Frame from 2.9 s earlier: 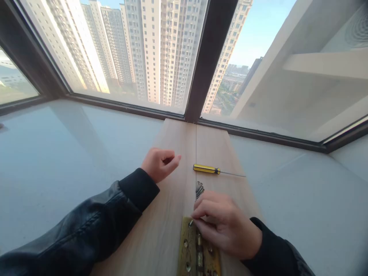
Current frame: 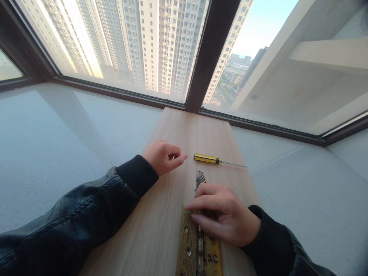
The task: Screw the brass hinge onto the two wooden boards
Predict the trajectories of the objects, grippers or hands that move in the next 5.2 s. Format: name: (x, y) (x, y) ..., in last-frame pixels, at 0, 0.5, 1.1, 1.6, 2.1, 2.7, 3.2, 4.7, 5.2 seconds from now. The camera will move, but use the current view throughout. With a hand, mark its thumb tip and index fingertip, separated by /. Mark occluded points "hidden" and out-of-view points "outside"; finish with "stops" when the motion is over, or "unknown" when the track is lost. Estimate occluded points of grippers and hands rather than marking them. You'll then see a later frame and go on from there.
small metal screw: hidden hidden hidden (200, 189) (214, 199) (214, 217) (187, 230) stops
right hand: (195, 214)/(186, 212) (194, 214)/(187, 216) (193, 216)/(192, 212) (205, 188)/(209, 190) (224, 195)/(221, 199) (219, 210)/(217, 216) (199, 227)/(195, 239) (199, 210)/(201, 202) (213, 163)/(212, 154)

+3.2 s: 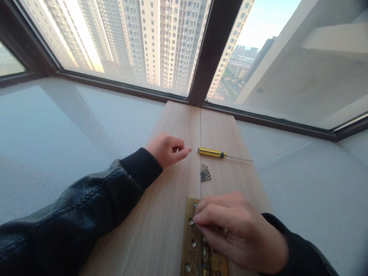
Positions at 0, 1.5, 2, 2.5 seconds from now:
yellow and black screwdriver: (220, 155) (220, 155) (224, 156) (315, 168)
right hand: (204, 220)/(200, 231) (206, 203)/(206, 195) (218, 157)/(217, 148) (303, 165)/(289, 143)

